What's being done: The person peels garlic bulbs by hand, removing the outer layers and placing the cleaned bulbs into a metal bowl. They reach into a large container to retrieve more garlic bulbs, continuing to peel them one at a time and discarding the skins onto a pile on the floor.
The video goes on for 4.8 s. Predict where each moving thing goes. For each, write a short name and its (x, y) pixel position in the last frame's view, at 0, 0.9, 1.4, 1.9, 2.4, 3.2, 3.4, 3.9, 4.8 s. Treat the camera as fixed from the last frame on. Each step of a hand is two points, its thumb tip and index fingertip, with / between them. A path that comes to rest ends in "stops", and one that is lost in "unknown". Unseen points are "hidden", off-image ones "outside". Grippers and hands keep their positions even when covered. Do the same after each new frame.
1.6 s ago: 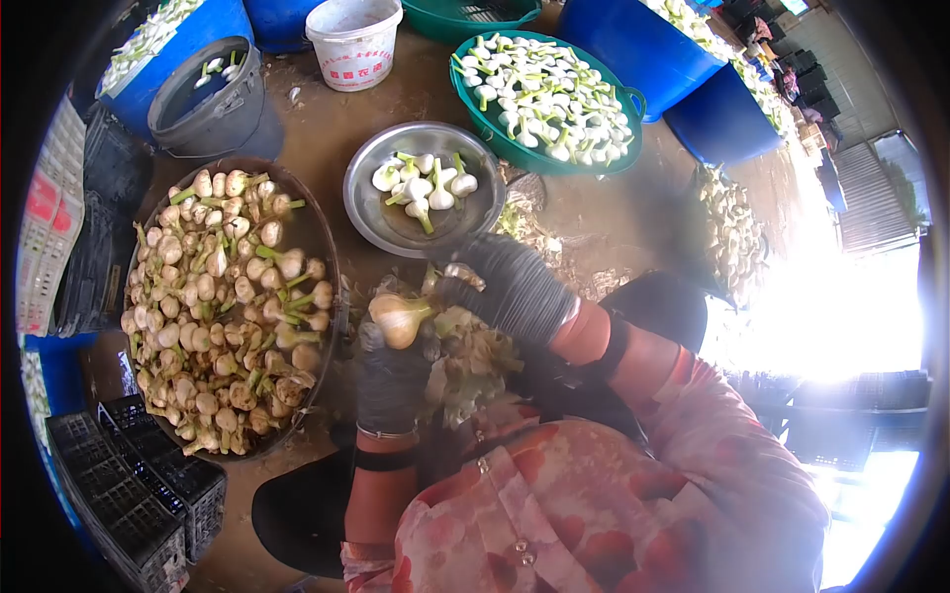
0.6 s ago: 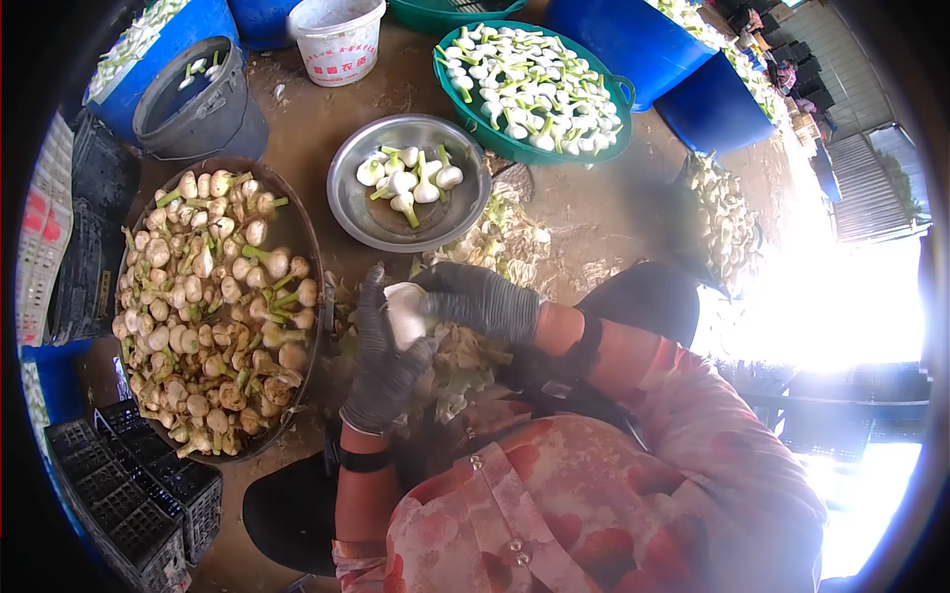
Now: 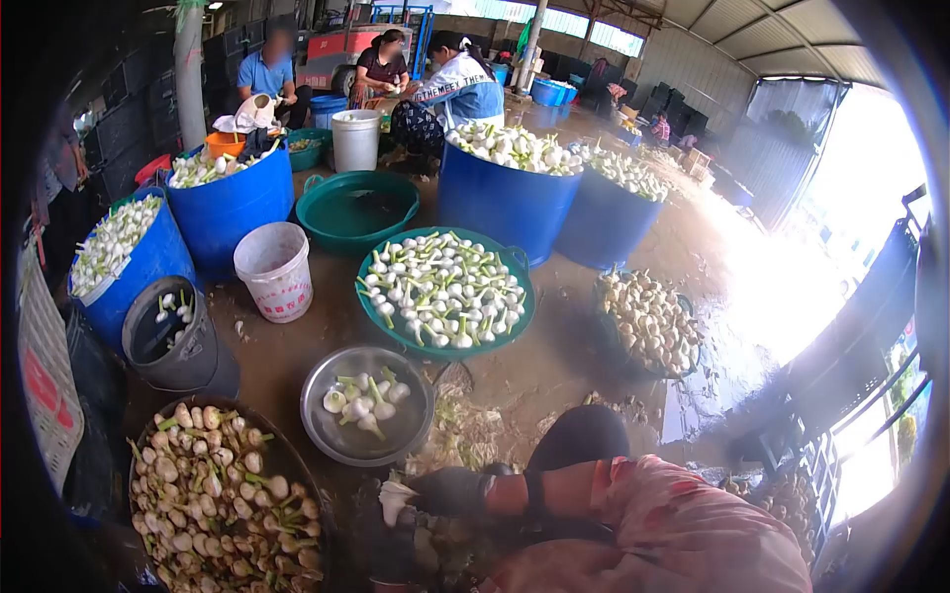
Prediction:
garlic bulb with green stem: hidden hidden (296, 487) (324, 486) (370, 505) (371, 510) (375, 510) (387, 520) (407, 528)
left hand: (413, 517)/(370, 490) (390, 501)/(363, 483) (329, 530)/(317, 519) (300, 536)/(293, 532) (353, 519)/(344, 505) (400, 516)/(372, 507) (409, 515)/(378, 501) (384, 522)/(389, 501) (414, 536)/(395, 499)
right hand: (418, 505)/(410, 502) (387, 502)/(385, 488) (279, 496)/(258, 475) (267, 478)/(279, 488) (365, 495)/(366, 486) (415, 456)/(413, 450) (393, 493)/(386, 483) (399, 503)/(391, 494) (396, 510)/(393, 501)

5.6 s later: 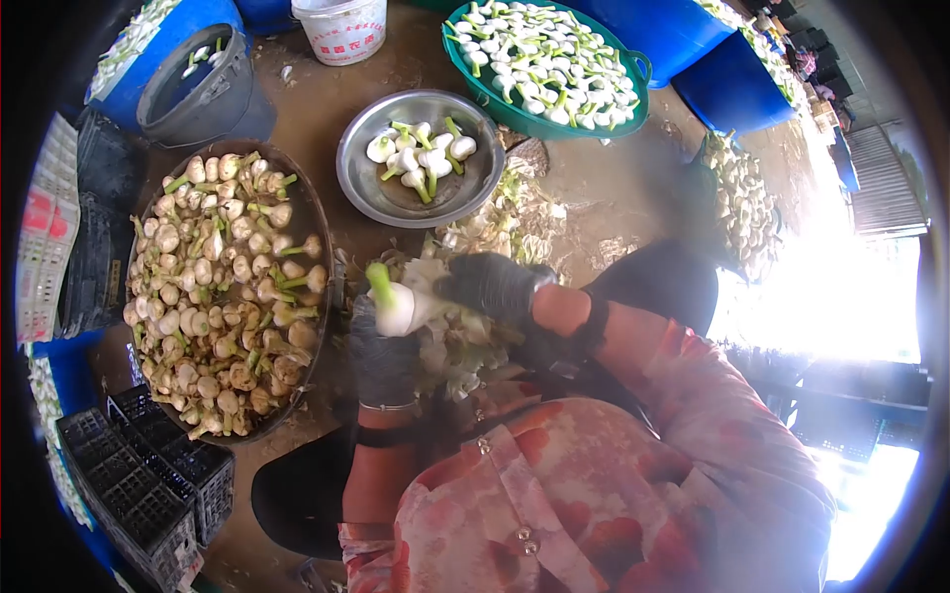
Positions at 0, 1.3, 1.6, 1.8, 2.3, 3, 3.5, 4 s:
garlic bulb with green stem: (393, 308) (446, 180) stops
garlic bulb with green stem: hidden (324, 266) (349, 275) (360, 273) (364, 286) (329, 305) (373, 291) (398, 283)
left hand: (398, 300)/(395, 281) (325, 299)/(318, 284) (344, 290)/(345, 270) (364, 290)/(362, 270) (383, 300)/(361, 277) (326, 312)/(331, 281) (391, 296)/(376, 263) (410, 295)/(382, 252)
right hand: (441, 303)/(445, 293) (306, 250)/(307, 262) (347, 251)/(350, 241) (386, 263)/(397, 256) (392, 284)/(402, 276) (438, 244)/(446, 233) (397, 278)/(406, 274) (417, 272)/(422, 273)

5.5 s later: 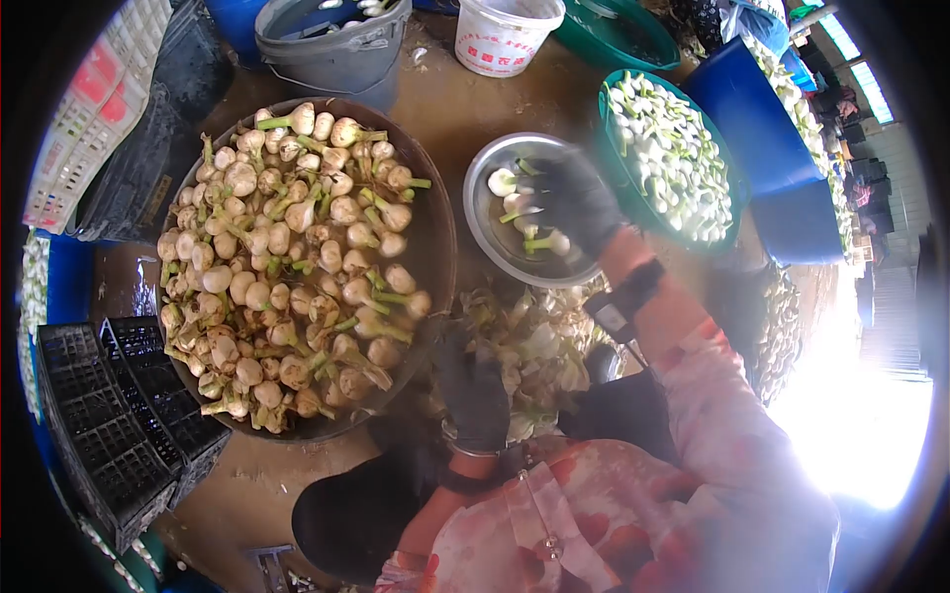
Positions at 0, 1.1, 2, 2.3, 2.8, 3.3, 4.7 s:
garlic bulb with green stem: hidden (514, 346) (535, 351) (558, 368) (563, 376) (535, 377) hidden
left hand: (482, 348)/(471, 324) (506, 363)/(521, 339) (526, 365)/(534, 335) (575, 376)/(568, 345) (587, 397)/(572, 342) (539, 371)/(526, 353) (505, 351)/(496, 317)
right hand: (548, 168)/(528, 168) (564, 336)/(557, 320) (590, 320)/(588, 314) (590, 368)/(587, 348) (583, 369)/(591, 354) (557, 395)/(547, 372) (426, 245)/(425, 211)

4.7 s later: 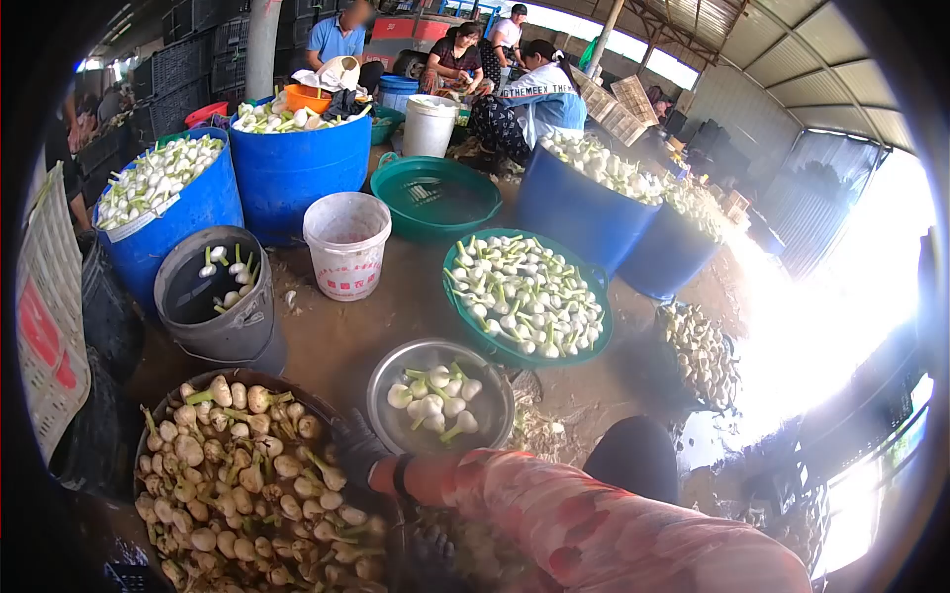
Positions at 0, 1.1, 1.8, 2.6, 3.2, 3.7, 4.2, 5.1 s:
garlic bulb with green stem: hidden (492, 522) (496, 526) (514, 533) (500, 513) (456, 393) hidden hidden
garlic bulb with green stem: hidden (357, 479) (357, 479) (357, 479) (357, 479) (357, 479) (391, 491) (470, 512)
left hand: (454, 532)/(436, 512) (513, 528)/(478, 510) (494, 537)/(491, 514) (538, 533)/(514, 507) (512, 520)/(479, 505) (463, 539)/(441, 525) (442, 537)/(425, 524) (507, 526)/(477, 510)
right hand: (360, 476)/(348, 450) (511, 512)/(513, 504) (526, 493)/(516, 483) (511, 513)/(510, 506) (500, 501)/(485, 494) (449, 402)/(453, 387) (345, 493)/(345, 485) (510, 510)/(509, 505)

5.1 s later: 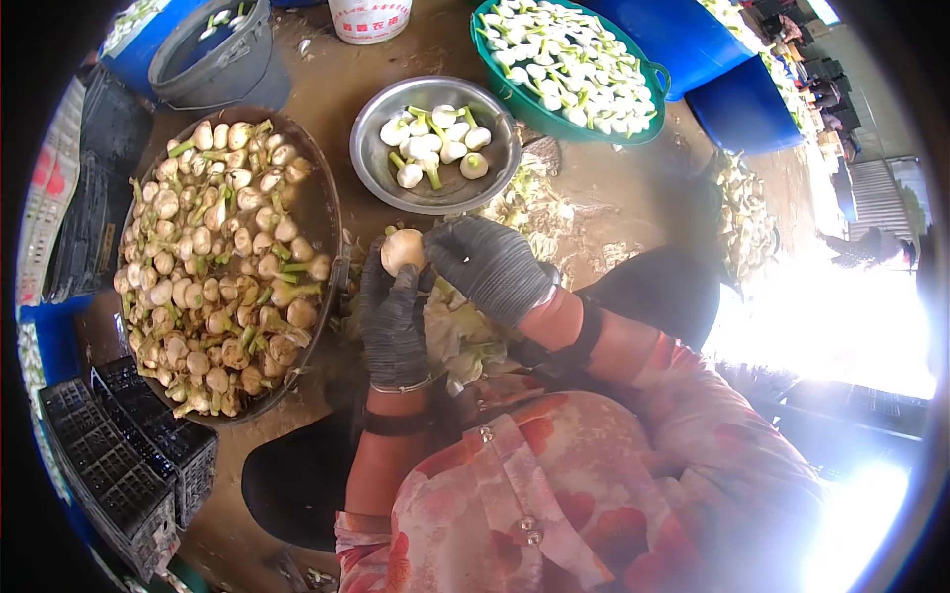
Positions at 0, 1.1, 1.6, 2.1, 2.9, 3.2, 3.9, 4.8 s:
garlic bulb with green stem: (402, 252) (406, 258) (402, 271) (417, 290) (433, 257) (420, 267) (461, 168) hidden
garlic bulb with green stem: (319, 267) (319, 267) (319, 267) (319, 267) (319, 267) (319, 267) (319, 267) (349, 264)
left hand: (424, 272)/(393, 238) (425, 277)/(398, 244) (406, 284)/(408, 263) (423, 298)/(413, 285) (453, 291)/(399, 225) (437, 270)/(407, 231) (433, 274)/(399, 244) (327, 292)/(320, 279)
right hand: (434, 250)/(441, 246) (434, 247)/(449, 249) (478, 225)/(476, 203) (459, 267)/(452, 250) (451, 264)/(446, 250) (456, 244)/(466, 250) (448, 210)/(442, 184) (338, 269)/(335, 260)

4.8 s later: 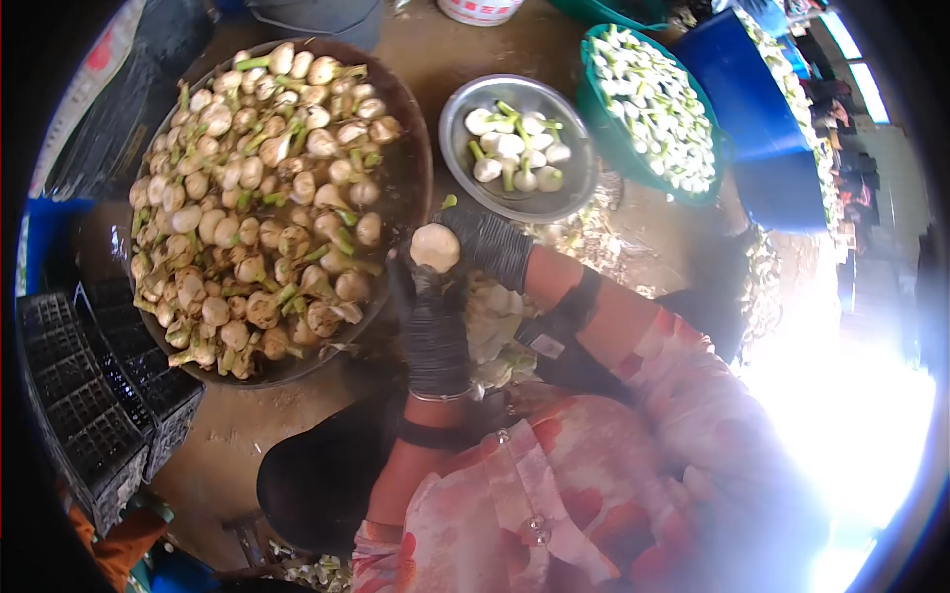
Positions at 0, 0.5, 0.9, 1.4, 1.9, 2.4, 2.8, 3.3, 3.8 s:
garlic bulb with green stem: (433, 248) (492, 273) (519, 274) (530, 296) (534, 304) (534, 301) (452, 278) (616, 183) hidden
left hand: (427, 276)/(406, 257) (519, 285)/(493, 252) (545, 298)/(524, 256) (591, 322)/(539, 243) (590, 329)/(555, 255) (569, 326)/(563, 255) (461, 279)/(457, 261) (538, 287)/(497, 238) (451, 283)/(436, 260)
right hand: (425, 252)/(421, 239) (542, 271)/(546, 266) (553, 257)/(556, 255) (585, 306)/(580, 281) (579, 310)/(581, 300) (567, 289)/(559, 286) (527, 348)/(520, 327) (633, 198)/(603, 188) (386, 213)/(396, 201)

